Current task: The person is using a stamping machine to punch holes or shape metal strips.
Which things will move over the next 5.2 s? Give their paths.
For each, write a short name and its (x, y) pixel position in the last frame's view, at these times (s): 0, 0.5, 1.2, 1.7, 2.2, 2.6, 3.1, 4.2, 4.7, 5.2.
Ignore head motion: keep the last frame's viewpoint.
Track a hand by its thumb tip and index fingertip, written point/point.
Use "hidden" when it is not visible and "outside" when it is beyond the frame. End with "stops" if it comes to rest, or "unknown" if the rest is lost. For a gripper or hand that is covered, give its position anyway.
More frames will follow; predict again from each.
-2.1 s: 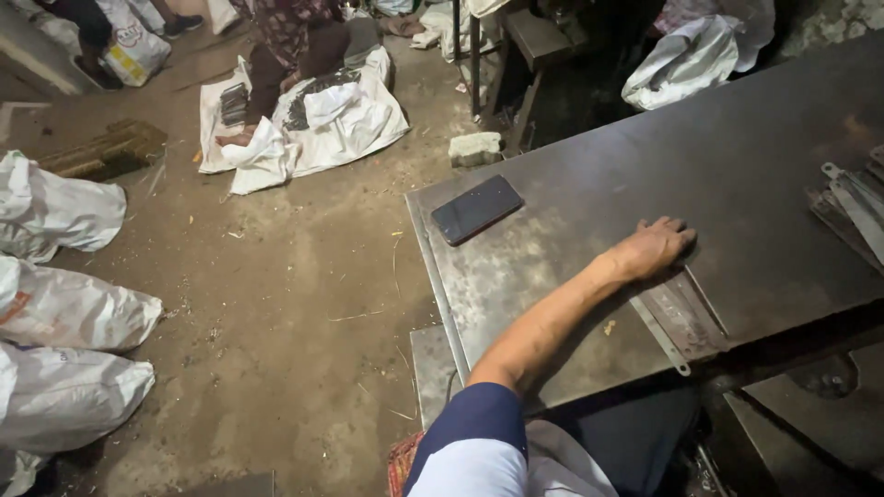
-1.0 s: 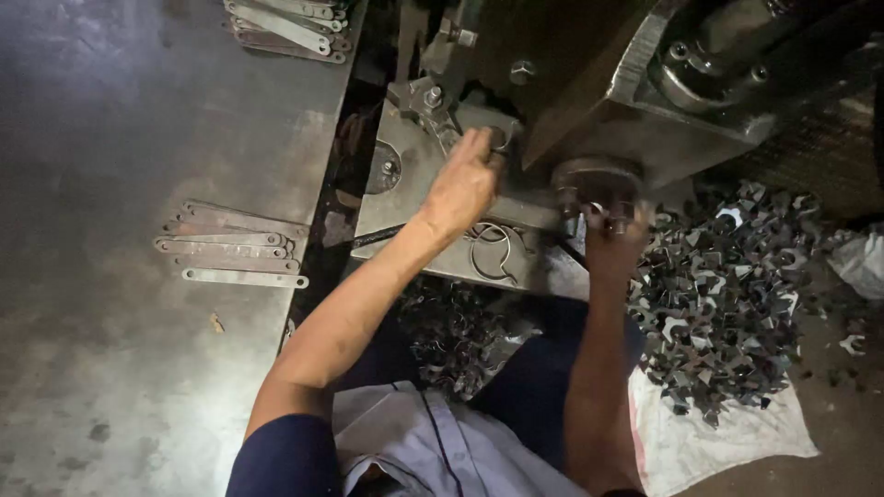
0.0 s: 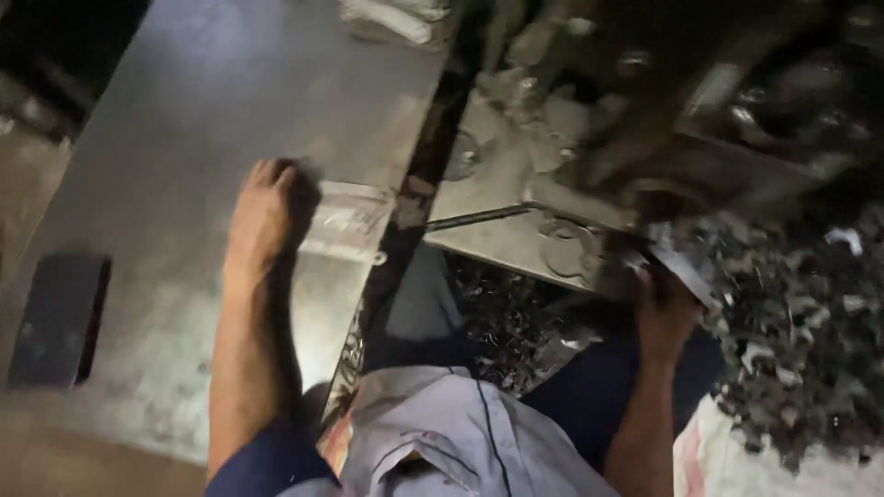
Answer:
flat metal strip: (348, 191) (561, 207) hidden hidden hidden hidden hidden hidden hidden hidden
flat metal strip: hidden (339, 183) (339, 183) (352, 189) (357, 179) (355, 181) (403, 182) hidden hidden hidden
flat metal strip: hidden hidden hidden hidden hidden hidden hidden (354, 178) (343, 185) (357, 158)
left hand: (307, 182)/(305, 173) (524, 177)/(532, 161) (568, 177)/(564, 166) (321, 173)/(319, 159) (326, 162)/(324, 165) (323, 181)/(311, 172) (398, 189)/(406, 155) (572, 177)/(597, 149) (325, 167)/(320, 165) (337, 156)/(340, 146)
right hand: (646, 276)/(652, 270) (601, 218)/(629, 196) (666, 221)/(670, 205) (653, 270)/(661, 263) (641, 275)/(654, 267) (643, 273)/(650, 264) (619, 244)/(640, 222) (678, 209)/(689, 203) (659, 278)/(662, 273) (637, 280)/(641, 270)

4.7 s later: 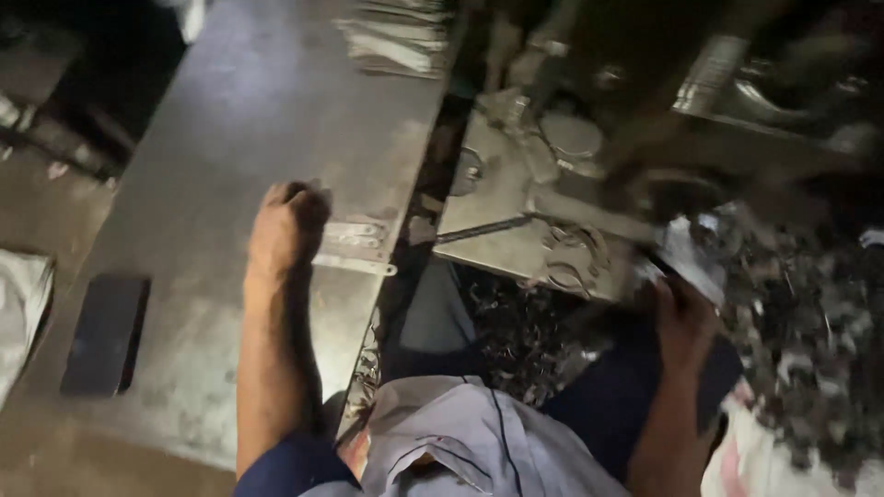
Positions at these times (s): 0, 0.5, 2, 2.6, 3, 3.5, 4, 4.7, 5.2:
flat metal strip: (345, 220) (352, 194) hidden hidden hidden hidden hidden hidden hidden
flat metal strip: hidden hidden (361, 261) (342, 247) (505, 230) hidden hidden hidden hidden
flat metal strip: hidden hidden hidden (344, 226) (344, 226) (344, 226) (344, 226) (392, 215) (625, 193)
left hand: (328, 204)/(324, 203) (335, 194)/(337, 185) (345, 236)/(350, 207) (302, 239)/(295, 228) (488, 206)/(492, 192) (573, 192)/(579, 177) (414, 236)/(421, 210) (401, 217)/(411, 198) (581, 168)/(591, 166)
right hand: (663, 291)/(666, 286) (637, 293)/(641, 283) (663, 292)/(665, 289) (651, 298)/(656, 294) (598, 231)/(617, 225) (667, 233)/(702, 219) (695, 293)/(695, 282) (613, 244)/(629, 226) (666, 230)/(668, 222)

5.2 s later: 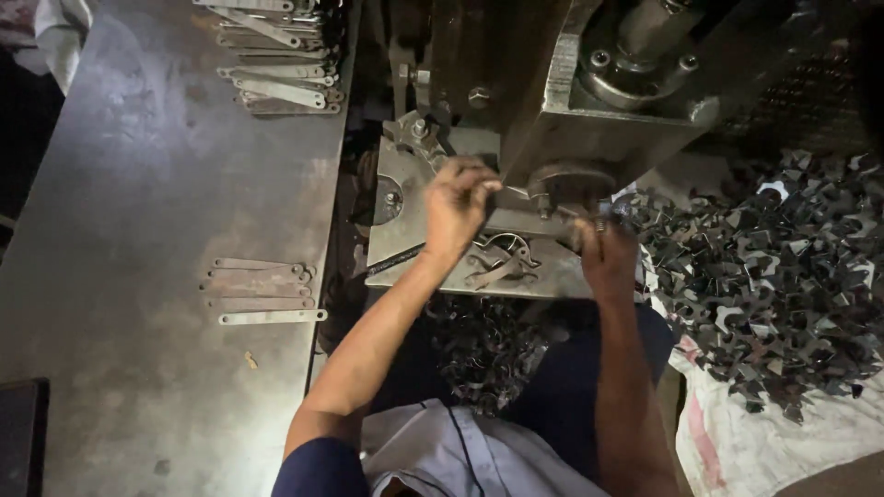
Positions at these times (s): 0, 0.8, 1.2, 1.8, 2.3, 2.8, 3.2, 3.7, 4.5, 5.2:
shiny flat metal strip: (272, 318) (272, 318) (285, 318) (426, 255) hidden hidden hidden hidden hidden hidden
flat metal strip: (260, 304) (260, 304) (260, 304) (260, 304) (260, 304) (260, 304) (263, 311) (366, 266) hidden hidden
left hand: (485, 185)/(493, 182) (403, 265)/(409, 243) (247, 325)/(249, 312) (405, 233)/(407, 221) (489, 203)/(493, 188) (359, 267)/(369, 241) (212, 289)/(213, 290) (351, 248)/(356, 228) (493, 198)/(494, 182) (238, 274)/(232, 262)
right hand: (579, 226)/(579, 219) (611, 247)/(614, 237) (580, 278)/(585, 270) (518, 230)/(534, 207) (591, 219)/(614, 202) (622, 260)/(629, 250) (581, 278)/(588, 274) (547, 265)/(547, 249) (596, 209)/(615, 200) (578, 271)/(582, 264)

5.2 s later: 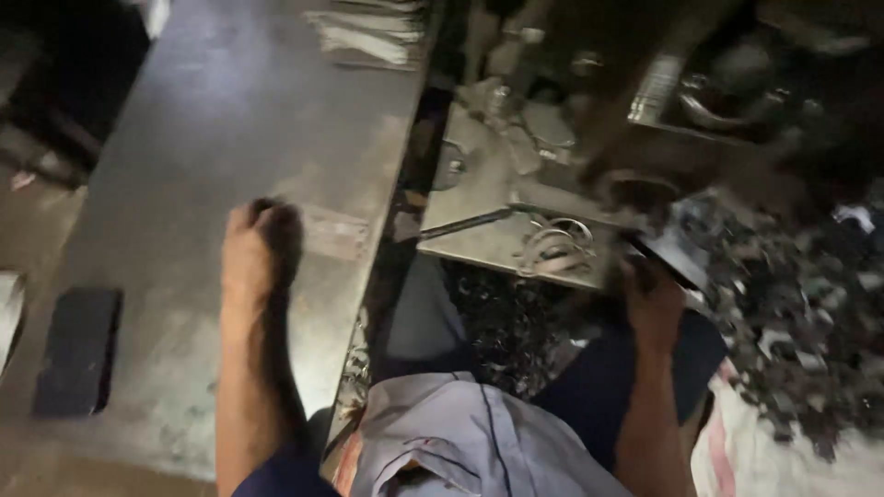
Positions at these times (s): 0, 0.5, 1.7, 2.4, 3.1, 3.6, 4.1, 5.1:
flat metal strip: hidden hidden (318, 247) (330, 246) (354, 228) (576, 185) hidden hidden
left hand: (288, 222)/(283, 209) (295, 221)/(280, 214) (553, 182)/(547, 170) (311, 244)/(310, 228) (341, 209)/(338, 192) (539, 164)/(544, 158) (551, 178)/(549, 162) (282, 224)/(286, 216)
right hand: (628, 268)/(633, 262) (616, 272)/(621, 264) (694, 201)/(676, 191) (627, 274)/(635, 269) (600, 278)/(601, 268) (618, 224)/(595, 224) (690, 203)/(679, 188) (623, 273)/(631, 260)

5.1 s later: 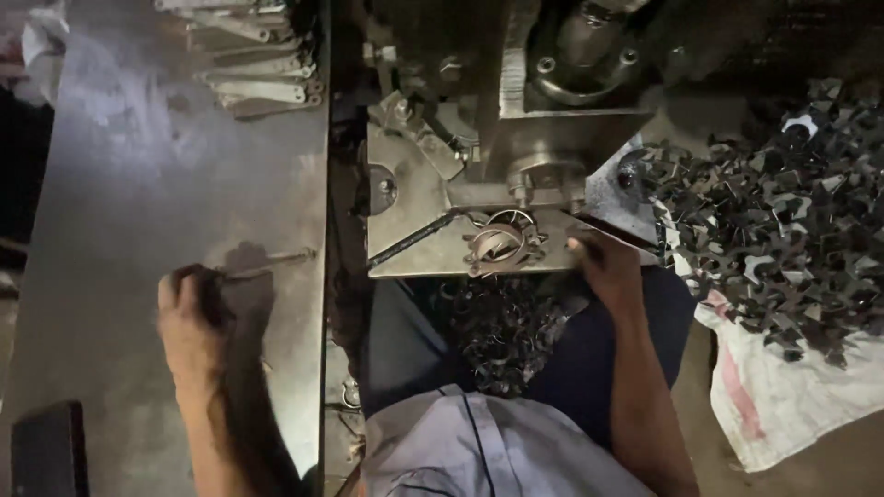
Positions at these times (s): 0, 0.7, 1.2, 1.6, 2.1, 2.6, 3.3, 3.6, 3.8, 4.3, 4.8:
flat metal strip: (256, 268) (510, 167) hidden hidden hidden hidden hidden hidden hidden hidden hidden
flat metal strip: hidden (258, 258) (258, 258) (260, 254) (260, 245) (461, 231) hidden hidden hidden hidden hidden
flat metal strip: hidden (264, 248) (264, 248) (264, 248) (264, 248) (264, 248) (264, 248) (264, 248) (273, 242) (294, 222) (537, 154)
left hand: (212, 283)/(215, 274) (468, 154)/(472, 147) (462, 186)/(470, 161) (228, 283)/(226, 258) (204, 266)/(210, 265) (427, 197)/(423, 188) (470, 169)/(471, 150) (338, 230)/(336, 211) (241, 253)/(235, 241) (273, 236)/(276, 205) (476, 143)/(482, 134)
right hand: (576, 240)/(581, 225) (566, 198)/(556, 198) (596, 177)/(617, 161) (604, 237)/(606, 231) (600, 237)/(603, 231) (524, 199)/(543, 184) (581, 169)/(611, 150) (628, 219)/(629, 214) (610, 234)/(613, 228) (546, 216)/(548, 200) (577, 180)/(573, 176)

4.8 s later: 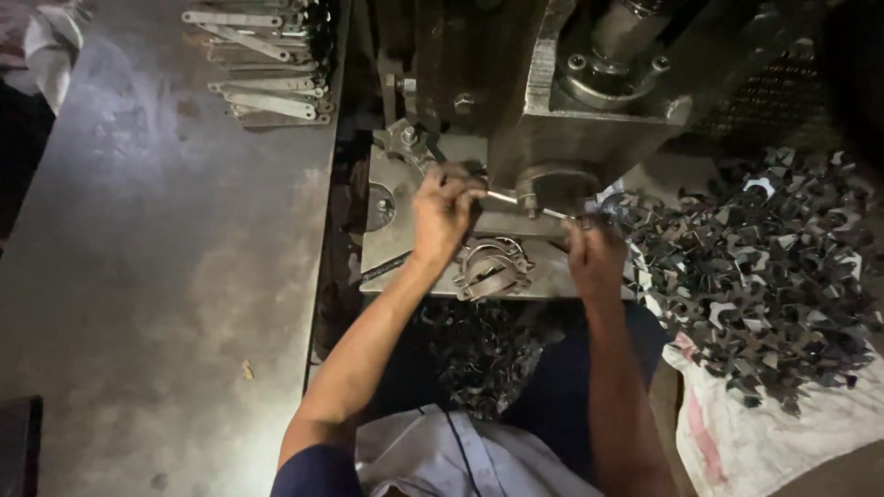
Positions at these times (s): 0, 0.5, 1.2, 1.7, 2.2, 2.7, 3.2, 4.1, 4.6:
bunch of flat metal strips: (274, 88) (274, 88) (274, 88) (274, 88) (274, 88) (263, 76) stops
left hand: (469, 191)/(475, 183) (451, 216)/(460, 188) (301, 247)/(295, 225) (289, 144)/(260, 104) (292, 74)/(250, 20) (304, 64)/(260, 19) (299, 65)/(263, 22) outside (311, 31)/outside
right hand: (562, 230)/(558, 226) (581, 215)/(600, 194) (581, 268)/(585, 262) (582, 259)/(589, 257) (592, 264)/(591, 261) (596, 258)/(595, 260) (593, 259)/(598, 255) (608, 264)/(607, 264) (599, 258)/(595, 260)

